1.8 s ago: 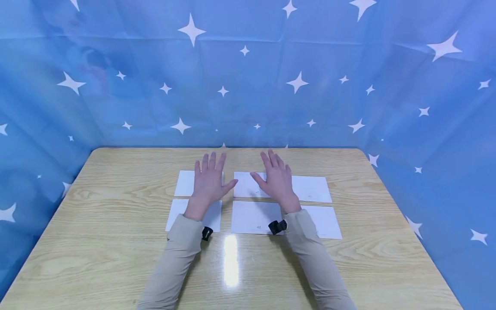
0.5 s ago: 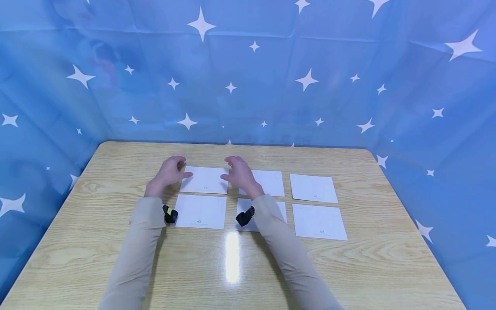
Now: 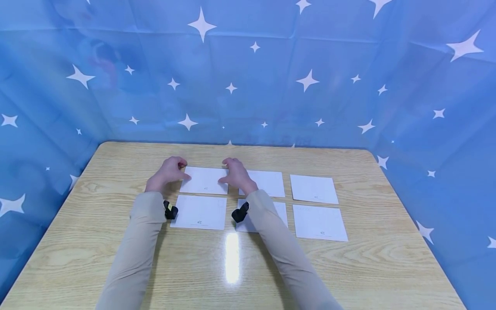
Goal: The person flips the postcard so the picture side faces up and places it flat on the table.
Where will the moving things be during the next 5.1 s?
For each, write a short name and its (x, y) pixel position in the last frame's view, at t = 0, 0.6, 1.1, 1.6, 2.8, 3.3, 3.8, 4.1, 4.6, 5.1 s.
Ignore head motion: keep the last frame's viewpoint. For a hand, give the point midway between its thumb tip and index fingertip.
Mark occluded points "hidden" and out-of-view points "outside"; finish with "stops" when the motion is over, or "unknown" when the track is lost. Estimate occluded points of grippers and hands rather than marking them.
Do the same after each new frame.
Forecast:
red postcard with large characters and white back: (205, 181) (205, 179) (204, 179) (205, 177) (206, 170) (207, 169) stops
right hand: (226, 172) (227, 175) (229, 173) (231, 170) (234, 166) stops

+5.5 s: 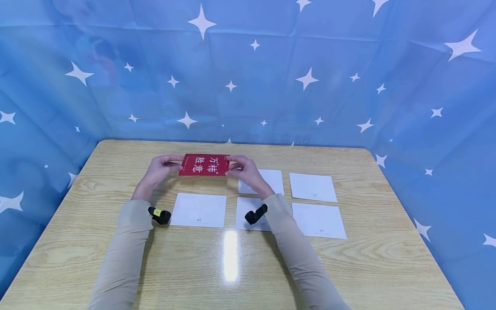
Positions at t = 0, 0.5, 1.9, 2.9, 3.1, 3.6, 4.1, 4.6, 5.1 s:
red postcard with large characters and white back: (205, 164) (205, 169) (206, 176) stops
left hand: (188, 164) (188, 166) (193, 172) (194, 173) (194, 169) (204, 163) (228, 162) (248, 168) (253, 169)
right hand: (232, 164) (233, 169) (231, 179) (231, 180) (231, 178) (244, 168) (260, 165) (274, 168) (277, 170)

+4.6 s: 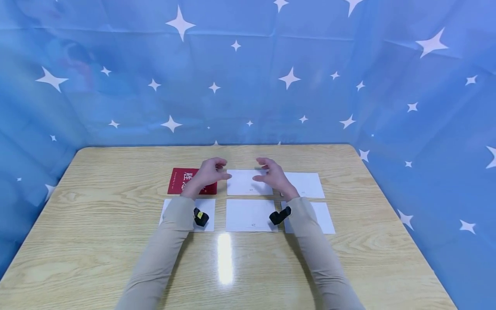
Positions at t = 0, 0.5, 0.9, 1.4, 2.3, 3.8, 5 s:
red postcard with small text and white back: (250, 183) (250, 183) (250, 183) (249, 182) (249, 181) (251, 178) (251, 172)
right hand: (261, 168) (265, 170) (267, 173) (266, 175) (269, 176) (280, 176) (280, 171)

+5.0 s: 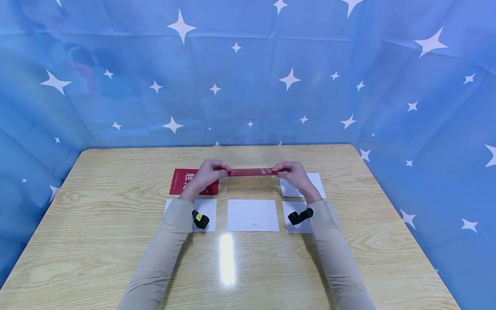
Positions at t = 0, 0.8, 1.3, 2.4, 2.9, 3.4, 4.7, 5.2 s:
red postcard with small text and white back: (252, 172) (251, 176) (252, 180) stops
left hand: (236, 171) (236, 173) (237, 176) (238, 179) (244, 174) (274, 172) (292, 178) (292, 183)
right hand: (280, 171) (278, 177) (277, 179) (274, 182) (285, 172) (308, 170) (321, 177) (321, 179)

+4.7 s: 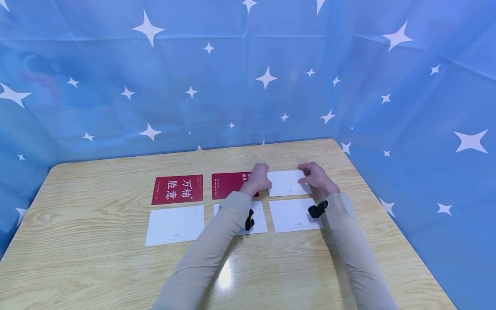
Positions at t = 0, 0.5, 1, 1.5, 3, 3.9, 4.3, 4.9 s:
right hand: (305, 174) (304, 176) (304, 175) (306, 174) (315, 173) (319, 172) (315, 174) (312, 176)

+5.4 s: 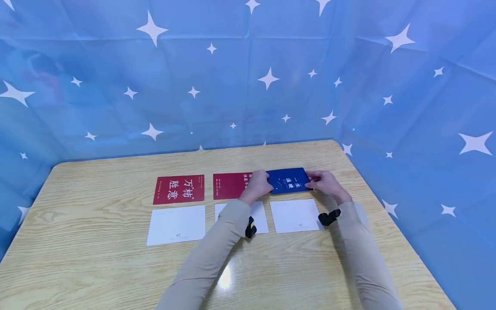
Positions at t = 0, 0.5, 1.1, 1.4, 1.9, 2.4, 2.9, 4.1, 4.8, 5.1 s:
left hand: (276, 187) (278, 183) (277, 186) (269, 184) (245, 176) (219, 183) (190, 195) (160, 215) (159, 215) (158, 219)
right hand: (313, 179) (312, 180) (312, 180) (315, 175) (298, 172) (273, 178) (241, 188) (203, 212) stops

